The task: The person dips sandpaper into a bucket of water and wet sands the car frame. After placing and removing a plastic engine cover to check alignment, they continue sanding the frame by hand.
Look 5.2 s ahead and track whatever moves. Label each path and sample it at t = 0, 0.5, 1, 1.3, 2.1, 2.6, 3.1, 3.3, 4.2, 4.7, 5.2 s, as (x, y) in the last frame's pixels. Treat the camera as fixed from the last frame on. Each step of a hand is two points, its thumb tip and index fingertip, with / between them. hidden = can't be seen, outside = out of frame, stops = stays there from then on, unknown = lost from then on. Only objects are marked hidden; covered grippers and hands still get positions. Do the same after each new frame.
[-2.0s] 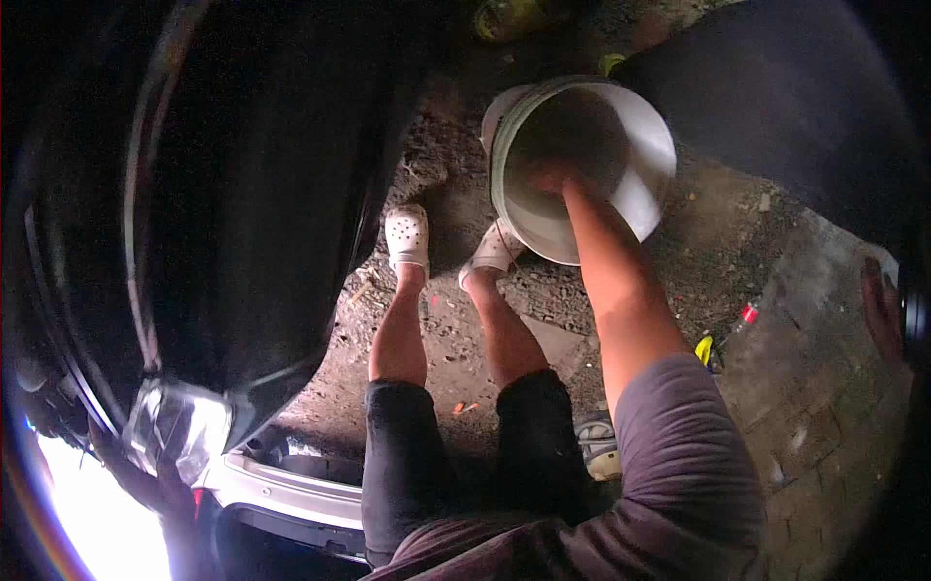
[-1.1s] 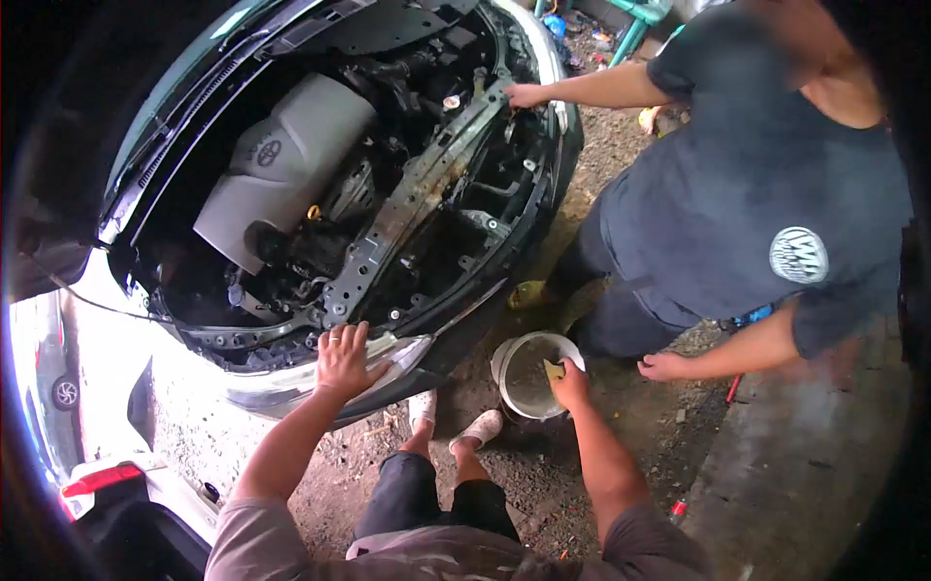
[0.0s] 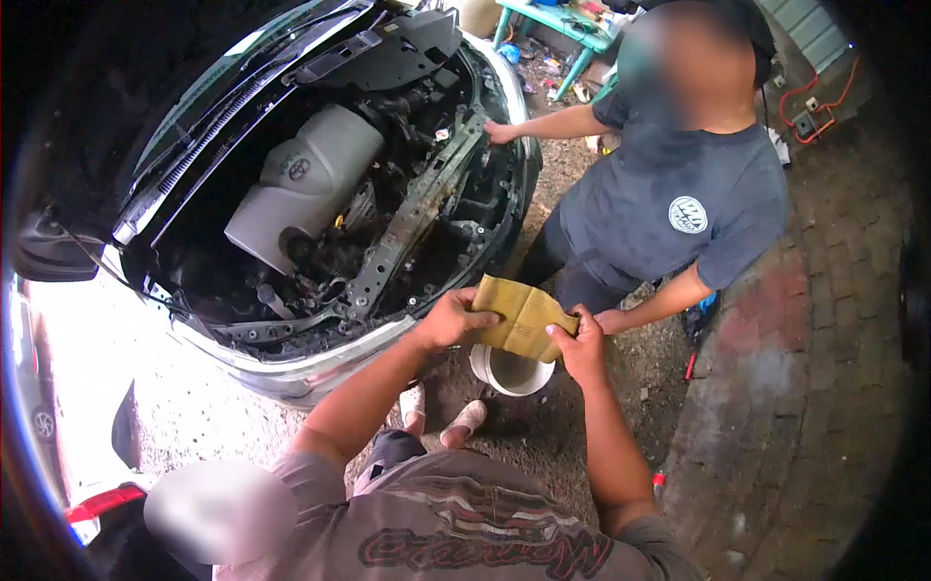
folded sandpaper sheet: (522, 318) (522, 321) (516, 302) (523, 321) (483, 317) (442, 197) (436, 196) (444, 178) (439, 171) (429, 178) (433, 179)
left hand: (497, 322)/(503, 303) (501, 332)/(505, 303) (489, 301)/(487, 281) (502, 319)/(502, 311) (358, 292)/(349, 287) (369, 248)/(354, 254) stops
right hand: (548, 327)/(559, 322) (531, 313)/(539, 303) (547, 310)/(546, 289) (546, 321)/(529, 296) (487, 314)/(482, 300) (415, 208)/(406, 187) (412, 216)/(403, 204) (418, 198)/(409, 188) (421, 192)/(412, 184) (416, 200)/(406, 196) (416, 204)/(404, 193)

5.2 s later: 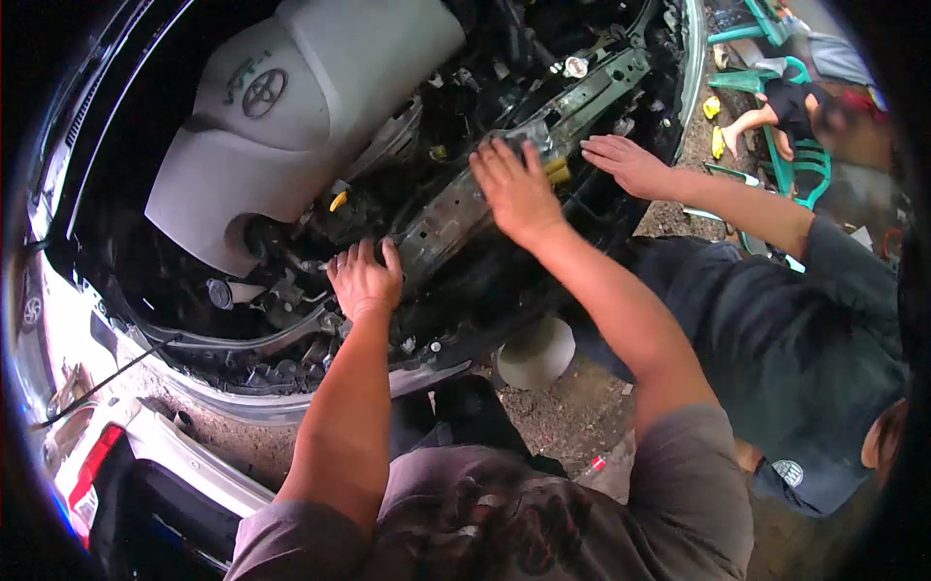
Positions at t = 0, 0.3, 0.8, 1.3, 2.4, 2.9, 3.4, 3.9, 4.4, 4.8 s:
folded sandpaper sheet: (538, 153) (547, 140) (529, 176) (562, 165) (584, 164) (527, 212) (522, 225) (482, 275) (493, 270) (498, 271)
right hand: (490, 185)/(476, 156) (505, 172)/(493, 152) (487, 209)/(471, 176) (509, 168)/(516, 131) (523, 157)/(535, 123) (464, 213)/(484, 178) (471, 202)/(497, 176) (444, 260)/(477, 232) (443, 240)/(493, 213) (447, 233)/(504, 207)

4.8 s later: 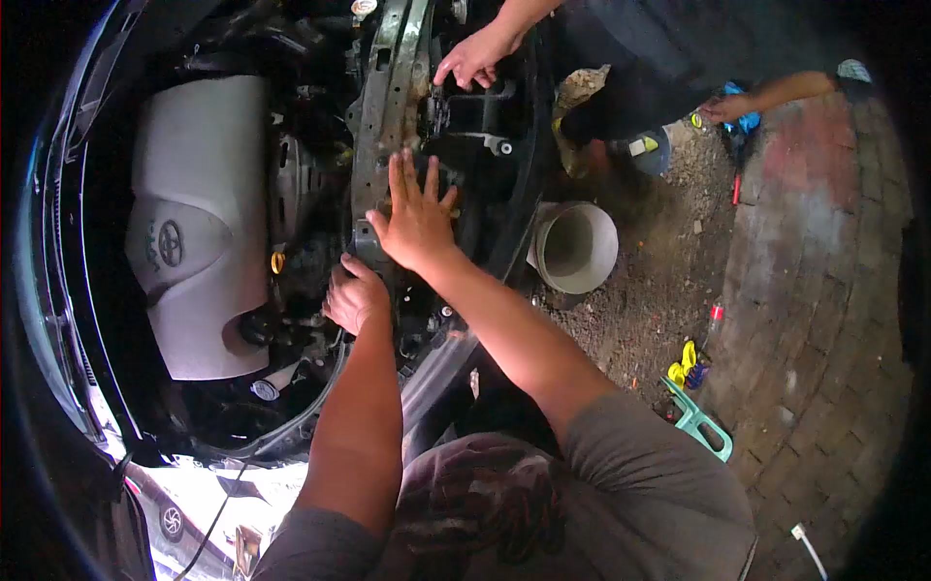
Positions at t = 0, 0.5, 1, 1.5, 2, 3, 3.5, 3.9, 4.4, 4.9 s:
folded sandpaper sheet: (442, 211) (445, 210) (441, 218) (435, 219) (428, 219) (424, 151) (402, 140) outside (554, 235) (571, 272)
left hand: (347, 257)/(344, 269) (346, 253)/(343, 263) (349, 256)/(346, 269) (347, 255)/(344, 268) (344, 255)/(340, 265) (344, 255)/(343, 269) (344, 258)/(343, 271) (344, 261)/(343, 273) (150, 161)/(102, 135) (101, 123)/(102, 107)
right hand: (375, 216)/(400, 157) (372, 229)/(402, 167) (377, 253)/(398, 189) (387, 240)/(401, 187) (433, 174)/(426, 147) (422, 109)/(426, 91) (373, 171)/(384, 132) outside (573, 234)/(563, 209) (588, 270)/(579, 250)

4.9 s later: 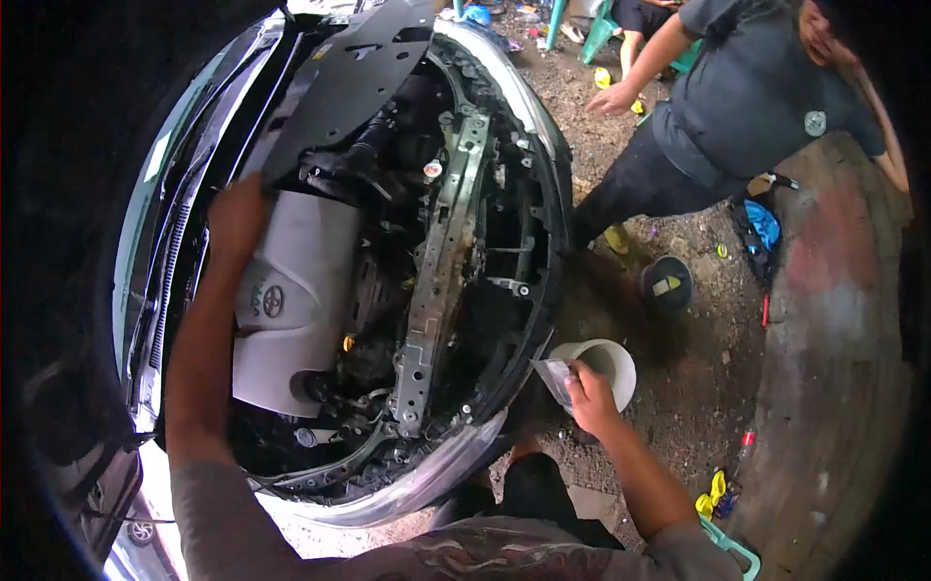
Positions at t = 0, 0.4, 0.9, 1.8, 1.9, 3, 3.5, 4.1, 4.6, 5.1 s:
folded sandpaper sheet: (557, 379) (570, 383) (542, 362) (516, 343) (504, 341) (530, 367) (534, 377) stops
long black plastic engine cover panel: (349, 80) (491, 271) (490, 306) (467, 287) (455, 286) (474, 274) (471, 276) (466, 287) stops
left hand: (254, 197)/(255, 185) (404, 439)/(418, 401) (416, 457)/(431, 419) (412, 456)/(423, 403) (407, 452)/(413, 401) (457, 392)/(434, 349) (441, 395)/(394, 352) (418, 419)/(377, 387) (401, 419)/(379, 386) (416, 398)/(401, 325)
right hand: (569, 377)/(565, 363) (583, 371)/(584, 355) (553, 347)/(551, 326) (527, 331)/(547, 302) (519, 324)/(536, 292) (526, 342)/(532, 297) (528, 355)/(532, 305) stops

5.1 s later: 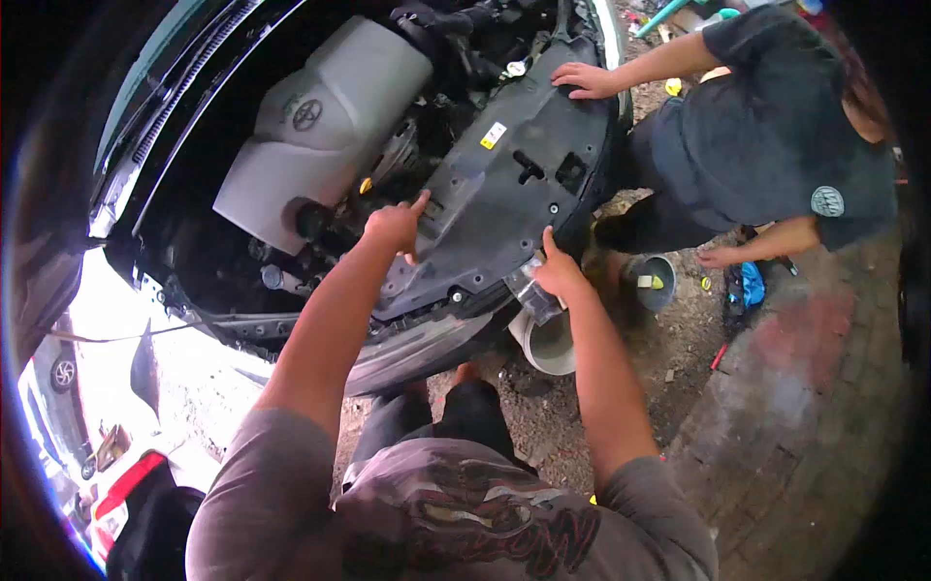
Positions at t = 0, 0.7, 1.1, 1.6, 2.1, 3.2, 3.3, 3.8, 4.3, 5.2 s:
folded sandpaper sheet: (532, 292) (535, 289) (536, 286) (546, 290) (543, 290) (541, 373) (541, 377) (541, 389) (549, 392) (556, 391)
left hand: (412, 268)/(427, 189) (436, 232)/(433, 184) (508, 179)/(502, 119) (499, 179)/(500, 116) (418, 258)/(407, 205) (331, 343)/(327, 312) (331, 344)/(328, 313) (340, 340)/(335, 309) (368, 332)/(367, 299) (428, 242)/(390, 223)
right hand: (536, 269)/(553, 225) (541, 271)/(551, 226) (539, 272)/(555, 224) (545, 272)/(554, 225) (547, 270)/(551, 226) (546, 363)/(548, 345) (546, 366)/(548, 350) (546, 380)/(551, 361) (555, 386)/(562, 367) (559, 381)/(569, 369)

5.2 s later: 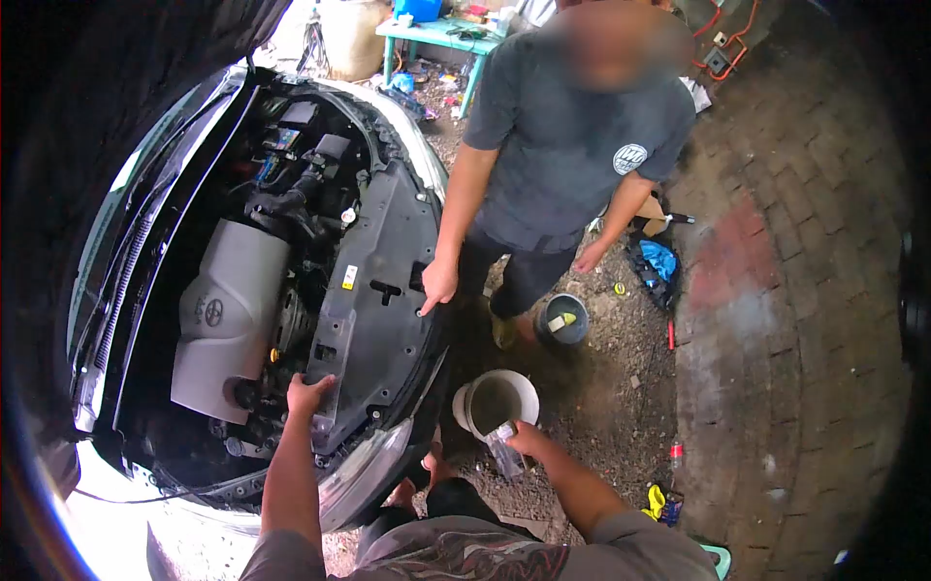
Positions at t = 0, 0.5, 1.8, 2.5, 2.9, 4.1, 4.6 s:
folded sandpaper sheet: (505, 450) (505, 444) (483, 441) (491, 451) (493, 451) (445, 391) (408, 345)
long black plastic engine cover panel: (372, 302) (360, 310) (377, 297) (381, 299) (383, 301) (234, 263) (243, 265)
left hand: (334, 380)/(305, 377) (310, 369)/(297, 383) (330, 366)/(309, 380) (329, 362)/(311, 374) (336, 357)/(333, 372) (176, 310)/(162, 325) (241, 315)/(222, 293)
right hand: (501, 442)/(507, 429) (501, 435)/(500, 421) (480, 430)/(480, 422) (490, 441)/(490, 433) (492, 440)/(496, 431) (445, 381)/(442, 370) (408, 341)/(402, 320)

